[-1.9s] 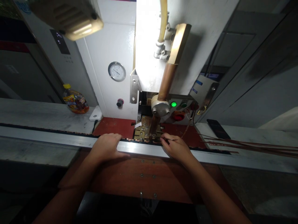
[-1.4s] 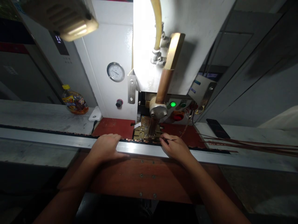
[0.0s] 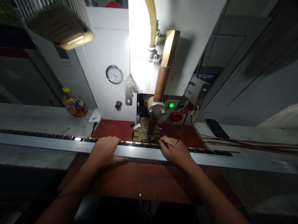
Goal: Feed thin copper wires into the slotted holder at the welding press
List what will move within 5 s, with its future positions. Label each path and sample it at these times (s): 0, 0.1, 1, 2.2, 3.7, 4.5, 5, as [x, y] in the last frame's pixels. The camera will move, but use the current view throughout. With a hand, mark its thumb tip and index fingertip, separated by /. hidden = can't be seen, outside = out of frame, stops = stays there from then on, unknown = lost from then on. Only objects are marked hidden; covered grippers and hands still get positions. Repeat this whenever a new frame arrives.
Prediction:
long aluminum holder with black slotted strip: [139, 151] [139, 151] [140, 153] [143, 154] [147, 154] [147, 152] [147, 151]
thin copper wire: [173, 145] [173, 145] [176, 145] [179, 145] [184, 146] [183, 145] [182, 143]
left hand: [127, 157]/[119, 144] [127, 157]/[119, 145] [126, 158]/[120, 146] [130, 158]/[123, 146] [139, 159]/[128, 148] stops
right hand: [161, 141]/[160, 143] [161, 142]/[160, 144] [162, 144]/[160, 146] [166, 144]/[165, 146] [172, 144]/[170, 146] [171, 143]/[169, 144] [171, 142]/[169, 143]

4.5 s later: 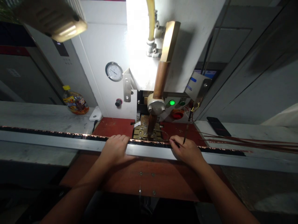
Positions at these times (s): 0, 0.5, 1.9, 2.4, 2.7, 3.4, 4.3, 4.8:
thin copper wire: [183, 142] [183, 141] [179, 139] [179, 139] [179, 138] [179, 138] [177, 134] [173, 135]
left hand: [138, 154]/[129, 144] [138, 155]/[128, 145] [139, 155]/[128, 143] [139, 155]/[128, 143] [138, 160]/[131, 138] [129, 156]/[122, 139] [129, 153]/[120, 142] [129, 153]/[120, 142]
right hand: [171, 141]/[170, 142] [171, 139]/[169, 141] [170, 138]/[168, 140] [170, 138]/[168, 141] [170, 138]/[168, 140] [170, 137]/[169, 141] [167, 133]/[165, 136] [161, 135]/[160, 136]

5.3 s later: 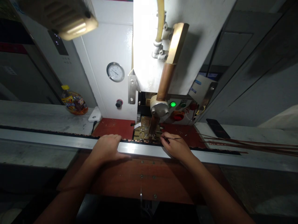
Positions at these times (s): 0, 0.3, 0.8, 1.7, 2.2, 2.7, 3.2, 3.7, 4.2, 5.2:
thin copper wire: [174, 138] [173, 138] [173, 138] [173, 138] [173, 139] [173, 139] [173, 140] [175, 144] [176, 145] [181, 145]
right hand: [162, 138]/[160, 139] [162, 138]/[160, 139] [162, 139]/[160, 140] [161, 139]/[160, 140] [162, 138]/[160, 140] [162, 139]/[160, 140] [162, 139]/[160, 140] [162, 141]/[160, 142] [163, 142]/[161, 143] [168, 142]/[165, 144]

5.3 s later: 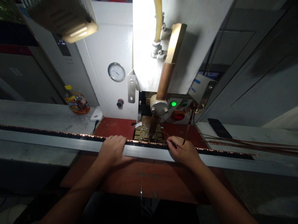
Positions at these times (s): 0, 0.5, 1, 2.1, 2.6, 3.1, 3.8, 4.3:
left hand: [135, 154]/[125, 145] [138, 155]/[127, 146] [139, 155]/[129, 145] stops

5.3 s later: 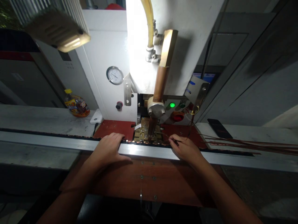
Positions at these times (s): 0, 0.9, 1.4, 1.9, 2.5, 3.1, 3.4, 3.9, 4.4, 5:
thin copper wire: [180, 141] [180, 140] [180, 139] [177, 136] [173, 138] stops
left hand: [131, 160]/[125, 140] [130, 158]/[122, 143] [131, 157]/[120, 145] stops
right hand: [171, 140]/[169, 142] [171, 140]/[169, 143] [170, 139]/[169, 142] [167, 136]/[165, 138] [162, 138]/[161, 140] stops

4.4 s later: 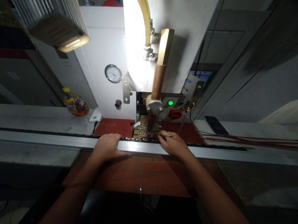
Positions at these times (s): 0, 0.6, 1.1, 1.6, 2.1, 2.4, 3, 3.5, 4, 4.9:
thin copper wire: [170, 136] [170, 136] [169, 136] [170, 137] [170, 137] [170, 137] [172, 140] [173, 142] [174, 142] [178, 141]
right hand: [159, 136]/[158, 138] [160, 136]/[159, 138] [159, 137]/[158, 139] [160, 137]/[159, 139] [159, 137]/[159, 139] [159, 137]/[159, 139] [160, 138]/[159, 140] [161, 139]/[159, 141] [161, 139]/[159, 141] [165, 139]/[163, 141]

